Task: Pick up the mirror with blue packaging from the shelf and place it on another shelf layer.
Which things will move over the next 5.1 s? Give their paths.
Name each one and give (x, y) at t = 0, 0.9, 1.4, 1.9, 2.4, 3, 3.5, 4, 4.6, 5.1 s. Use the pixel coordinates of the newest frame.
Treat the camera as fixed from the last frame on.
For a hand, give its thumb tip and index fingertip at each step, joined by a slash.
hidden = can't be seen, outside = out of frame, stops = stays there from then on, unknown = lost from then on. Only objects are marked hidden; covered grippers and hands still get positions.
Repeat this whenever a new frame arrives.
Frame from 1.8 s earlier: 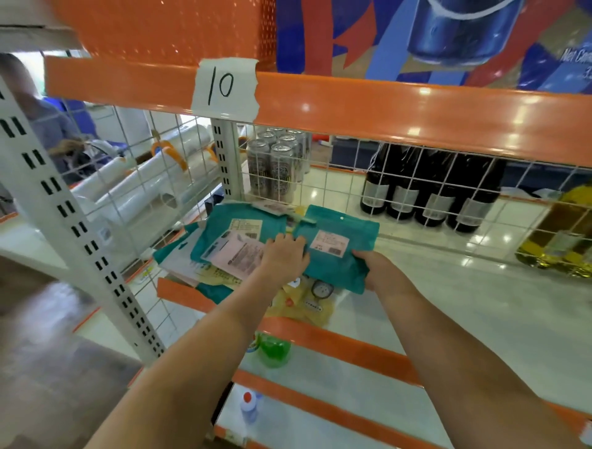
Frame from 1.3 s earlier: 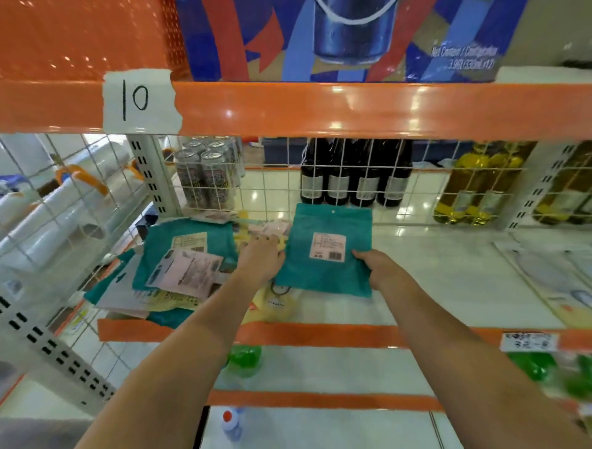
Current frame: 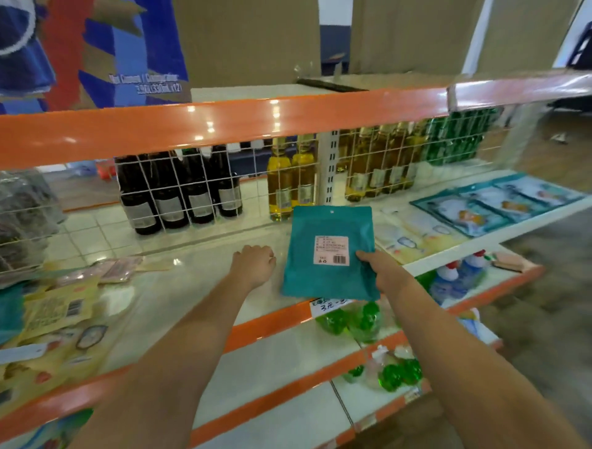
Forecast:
mirror in teal-blue packaging: (331, 252) (497, 306) outside outside outside outside outside outside outside outside
left hand: (272, 254)/(270, 254) (439, 273)/(432, 277) (577, 312)/(559, 315) outside outside outside outside outside outside outside
right hand: (353, 254)/(350, 253) (527, 323)/(529, 321) outside outside outside outside outside outside outside outside

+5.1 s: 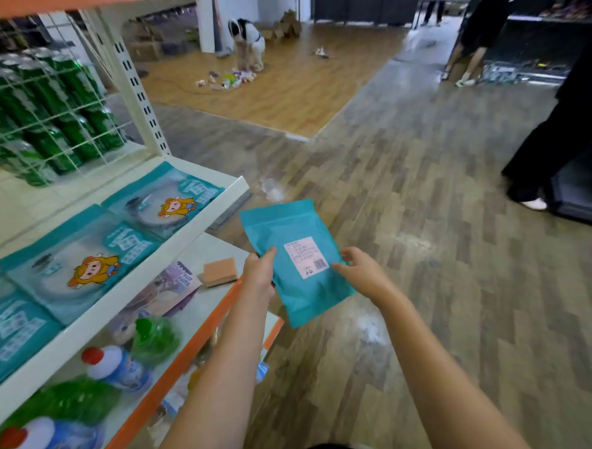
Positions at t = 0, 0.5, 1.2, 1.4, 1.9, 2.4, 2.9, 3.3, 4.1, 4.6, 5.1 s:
mirror in teal-blue packaging: (299, 259) (304, 245) (320, 250) (323, 259) (295, 245) (242, 226) (188, 215) (160, 220) (162, 222) (161, 223) (156, 209)
left hand: (277, 248)/(277, 245) (295, 252)/(295, 247) (296, 258)/(296, 260) (294, 262)/(300, 260) (249, 238)/(258, 236) (193, 216)/(201, 216) (157, 200)/(165, 203) (137, 200)/(143, 207) (137, 205)/(124, 218) (139, 206)/(126, 216) (85, 250)/(67, 260)
right hand: (332, 263)/(339, 250) (323, 276)/(318, 262) (351, 259)/(348, 256) (352, 267)/(350, 265) (346, 237)/(344, 237) (291, 206)/(287, 206) (246, 173)/(240, 173) (229, 171)/(223, 171) (208, 180)/(206, 182) (207, 180)/(206, 182) (155, 202)/(154, 192)

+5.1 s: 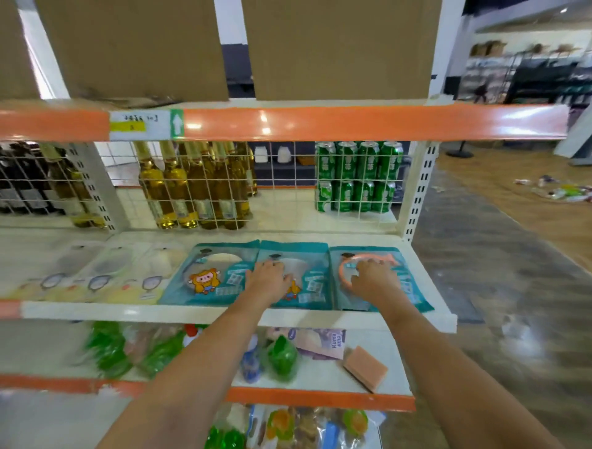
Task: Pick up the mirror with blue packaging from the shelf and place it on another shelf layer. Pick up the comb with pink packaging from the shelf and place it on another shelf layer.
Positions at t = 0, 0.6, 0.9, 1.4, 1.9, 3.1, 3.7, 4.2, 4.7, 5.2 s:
left hand: (289, 272)/(280, 268) (67, 308)/(55, 296) outside outside outside outside outside outside outside outside
right hand: (355, 275)/(362, 266) (113, 291)/(122, 282) (16, 301)/(29, 290) outside outside outside outside outside outside outside

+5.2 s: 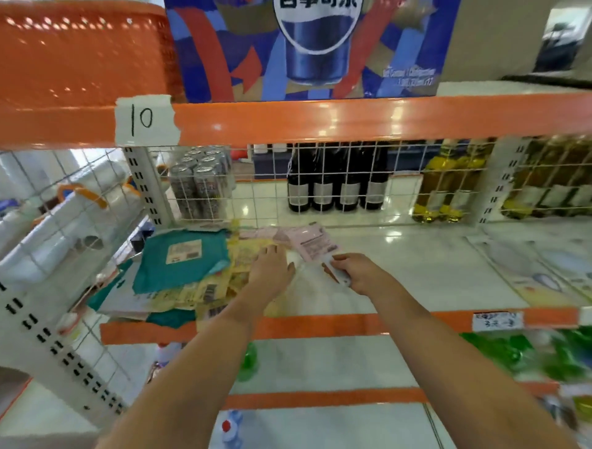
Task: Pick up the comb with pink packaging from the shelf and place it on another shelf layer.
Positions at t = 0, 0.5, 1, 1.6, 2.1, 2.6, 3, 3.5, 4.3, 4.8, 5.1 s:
pale blue comb in pink packaging: (314, 244) (434, 247) (487, 257) (486, 246) (479, 252) (482, 251) (482, 235) (488, 252) (459, 253) (464, 262) (464, 264)
left hand: (291, 261)/(280, 244) (410, 259)/(401, 241) (453, 269)/(443, 254) (463, 240)/(466, 247) (463, 249)/(463, 248) (467, 232)/(470, 239) (466, 239)/(468, 247) (475, 257)/(473, 258) (449, 248)/(442, 252) (451, 259)/(446, 257) (449, 258)/(439, 256)
right hand: (331, 267)/(329, 263) (443, 270)/(436, 269) (500, 284)/(490, 281) (497, 277)/(491, 271) (496, 279)/(493, 277) (490, 278)/(490, 275) (494, 269)/(487, 268) (511, 288)/(506, 281) (532, 266)/(519, 264) (520, 263)/(510, 260) (522, 268)/(510, 263)

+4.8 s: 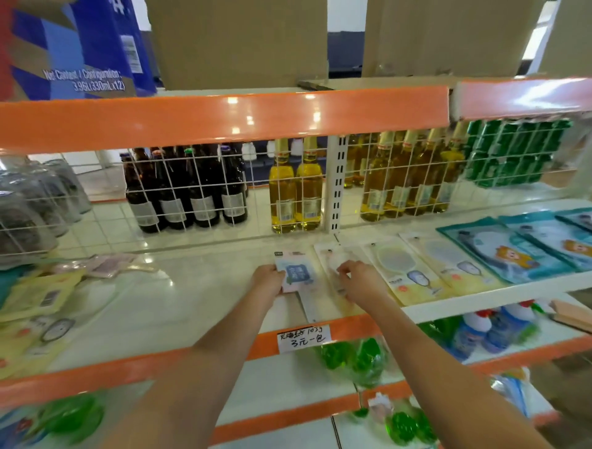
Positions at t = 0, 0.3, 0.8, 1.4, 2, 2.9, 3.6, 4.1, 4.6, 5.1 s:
cream comb in pink packaging: (111, 265) (111, 265) (111, 265) (111, 265) (111, 265) (111, 265) (111, 265) (112, 265) (99, 266) (107, 265)
left hand: (283, 273)/(284, 270) (281, 271)/(278, 269) (285, 276)/(279, 270) (288, 275)/(281, 268) (225, 283)/(219, 272) (69, 307)/(69, 295) (51, 287)/(49, 283) (47, 286)/(48, 279) (48, 288)/(52, 282) (68, 286)/(73, 274)
right hand: (341, 271)/(339, 268) (344, 276)/(340, 270) (349, 281)/(344, 274) (341, 275)/(335, 269) (249, 271)/(254, 260) (110, 300)/(119, 288) (132, 268)/(135, 257) (121, 272)/(138, 262) (118, 275)/(128, 271) (131, 286)/(134, 284)

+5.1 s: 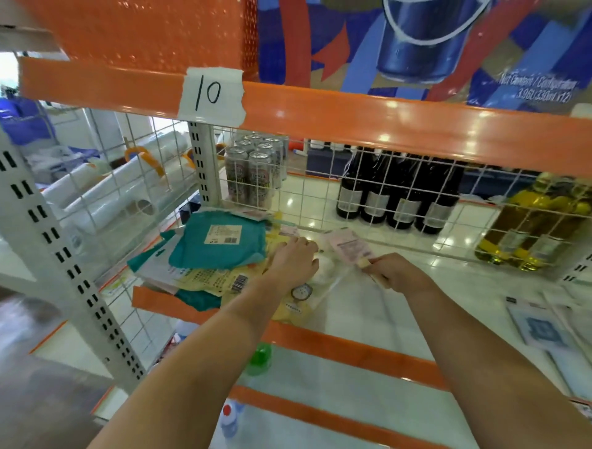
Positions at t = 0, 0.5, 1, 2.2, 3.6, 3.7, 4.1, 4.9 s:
cream comb in pink packaging: (352, 248) (381, 268) (424, 274) outside outside outside outside outside
left hand: (317, 255)/(314, 244) (349, 273)/(348, 263) (384, 286)/(382, 274) outside outside outside outside outside
right hand: (360, 273)/(364, 272) (383, 294)/(386, 293) (421, 304)/(422, 304) outside outside outside outside outside

